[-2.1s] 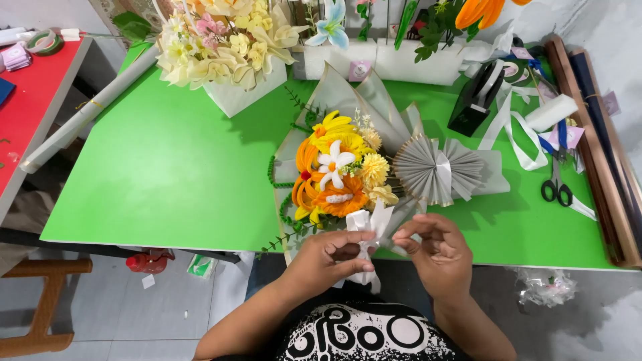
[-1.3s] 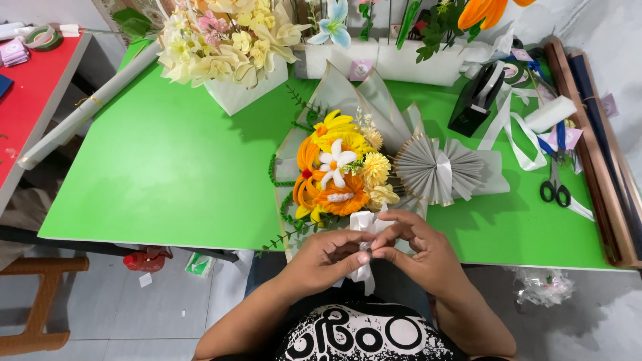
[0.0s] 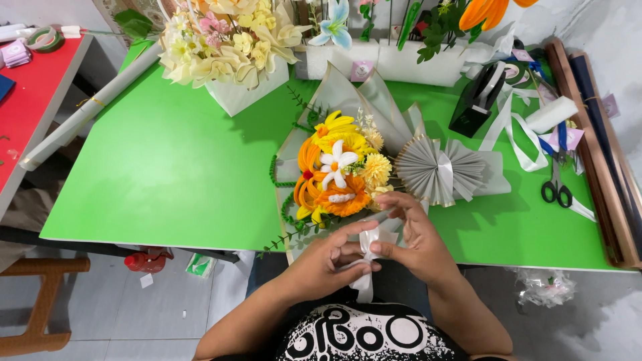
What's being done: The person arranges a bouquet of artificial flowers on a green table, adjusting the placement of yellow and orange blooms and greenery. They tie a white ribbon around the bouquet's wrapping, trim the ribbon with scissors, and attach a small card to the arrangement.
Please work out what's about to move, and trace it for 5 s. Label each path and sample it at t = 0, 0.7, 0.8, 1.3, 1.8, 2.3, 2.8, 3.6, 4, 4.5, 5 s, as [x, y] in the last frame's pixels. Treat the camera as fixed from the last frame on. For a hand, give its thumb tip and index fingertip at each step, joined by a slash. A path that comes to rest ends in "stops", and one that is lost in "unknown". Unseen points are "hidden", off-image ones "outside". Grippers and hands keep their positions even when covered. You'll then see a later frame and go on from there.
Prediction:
white ribbon bow: [368, 251] [370, 252] [375, 255] [393, 248] [399, 246] [389, 233] [384, 226] [373, 242] [376, 240] [394, 248] [432, 228]
left hand: [368, 271]/[375, 223] [369, 268]/[358, 202] [375, 271]/[363, 201] [387, 270]/[370, 229] [369, 266]/[379, 244] [370, 251]/[370, 229] [365, 240]/[364, 217] [357, 248]/[360, 226] [358, 251]/[361, 221] [373, 258]/[384, 228] [378, 259]/[384, 208]
right hand: [373, 246]/[381, 202] [396, 241]/[386, 202] [388, 264]/[379, 232] [397, 251]/[389, 241] [389, 255]/[395, 257] [379, 246]/[383, 246] [376, 239]/[378, 241] [380, 252]/[373, 253] [466, 221]/[474, 189] [402, 248]/[409, 212] [437, 231]/[445, 204]

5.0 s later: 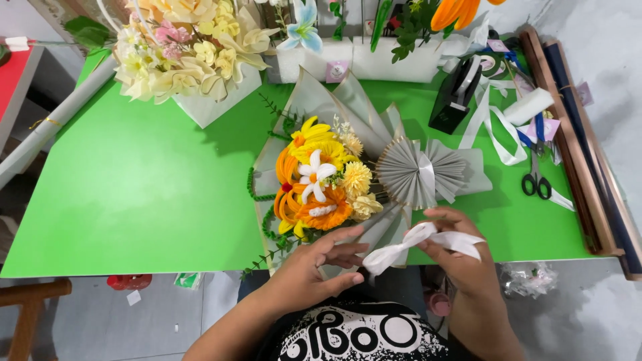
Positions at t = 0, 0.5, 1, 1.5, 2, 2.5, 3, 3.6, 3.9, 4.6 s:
white ribbon bow: [413, 243] [435, 171] [425, 168] stops
left hand: [359, 282]/[362, 227] [310, 261]/[308, 228] [234, 213]/[239, 212] [239, 214]/[241, 211] stops
right hand: [419, 243]/[426, 215] [442, 161]/[434, 126] [429, 154]/[419, 124] [419, 164]/[421, 122] [430, 171]/[423, 155] [456, 161]/[460, 139] [441, 187]/[444, 189] [448, 169]/[448, 167] [428, 164]/[423, 140] [418, 180]/[427, 147]

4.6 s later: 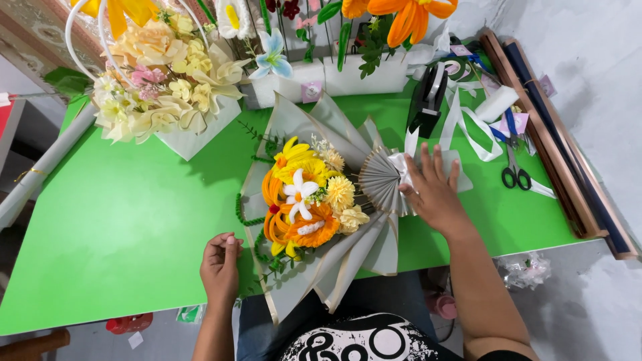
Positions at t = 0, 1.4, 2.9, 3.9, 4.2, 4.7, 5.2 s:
left hand: [231, 241]/[232, 237] [219, 216]/[203, 199] [321, 180]/[315, 173] [315, 168]/[304, 177] [311, 166]/[307, 161] [317, 168]/[318, 167] [320, 177]/[311, 164]
right hand: [400, 185]/[406, 153] [494, 174]/[517, 163] [357, 187]/[351, 182] [362, 179]/[350, 179] [356, 180]/[334, 157] [351, 181]/[346, 180] [351, 190]/[334, 156]

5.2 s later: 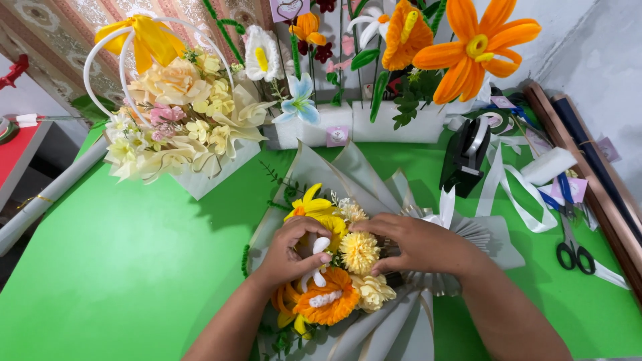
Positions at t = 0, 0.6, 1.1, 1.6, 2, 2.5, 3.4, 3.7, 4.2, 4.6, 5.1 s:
white ribbon bow: [441, 219] [441, 219] [441, 219] [441, 219] [441, 219] [441, 242] [440, 229] stops
left hand: [335, 255]/[326, 236] [271, 227]/[275, 223] [262, 215]/[273, 221] [278, 223]/[269, 242] [280, 227]/[264, 244] [280, 228]/[267, 245] [282, 227]/[269, 246] stops
right hand: [372, 275]/[353, 229] [442, 226]/[429, 202] [464, 247]/[453, 217] [514, 269]/[486, 239] [468, 264]/[453, 251] [456, 268]/[443, 245] [455, 252]/[437, 239] [449, 263]/[432, 241] [445, 240]/[432, 231] [450, 246]/[434, 233] [443, 262]/[425, 238]

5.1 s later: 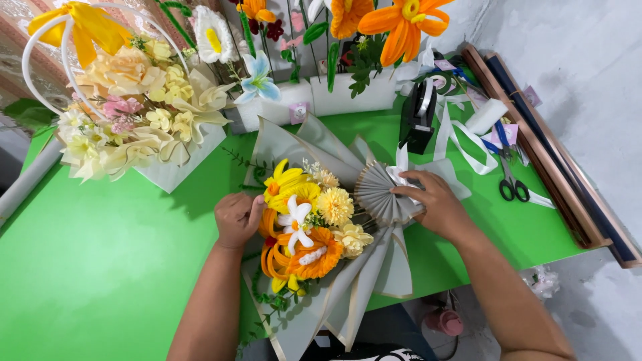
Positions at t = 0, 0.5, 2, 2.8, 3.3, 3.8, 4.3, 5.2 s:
white ribbon bow: [403, 183] [400, 190] [410, 201] stops
left hand: [261, 196]/[249, 218] [283, 203]/[264, 209] [284, 201]/[265, 209] [284, 201]/[265, 209] [284, 201]/[266, 209] [284, 202]/[266, 210] [302, 189]/[295, 190] [379, 194]/[394, 192]
right hand: [410, 210]/[392, 191] [398, 204]/[387, 201] [373, 177]/[377, 172] [361, 190]/[356, 178] [371, 209]/[361, 182] [440, 181]/[438, 166] [425, 201]/[430, 193] [413, 225]/[413, 226]

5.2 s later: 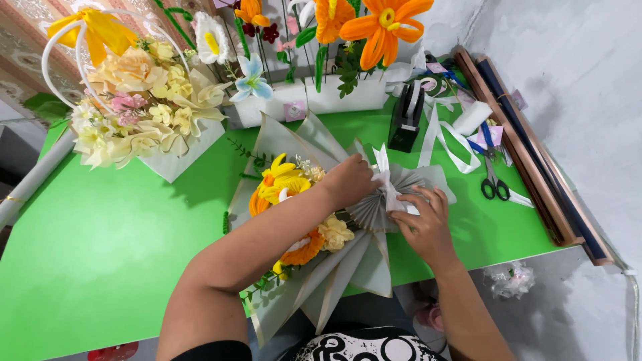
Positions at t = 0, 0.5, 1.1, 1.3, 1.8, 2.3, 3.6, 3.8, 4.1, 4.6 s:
left hand: [362, 186]/[377, 185] [297, 215]/[298, 192] [207, 278]/[192, 256] [202, 271]/[196, 251] [268, 338]/[265, 325] [247, 317]/[243, 305] [252, 156]/[250, 143] [255, 150]/[256, 138] [248, 175]/[244, 159] [241, 188]/[244, 185]
right hand: [391, 214]/[391, 216] [435, 206]/[441, 190] [458, 215]/[467, 199] [458, 217]/[465, 203] [359, 273]/[359, 262] [319, 290]/[316, 273] stops

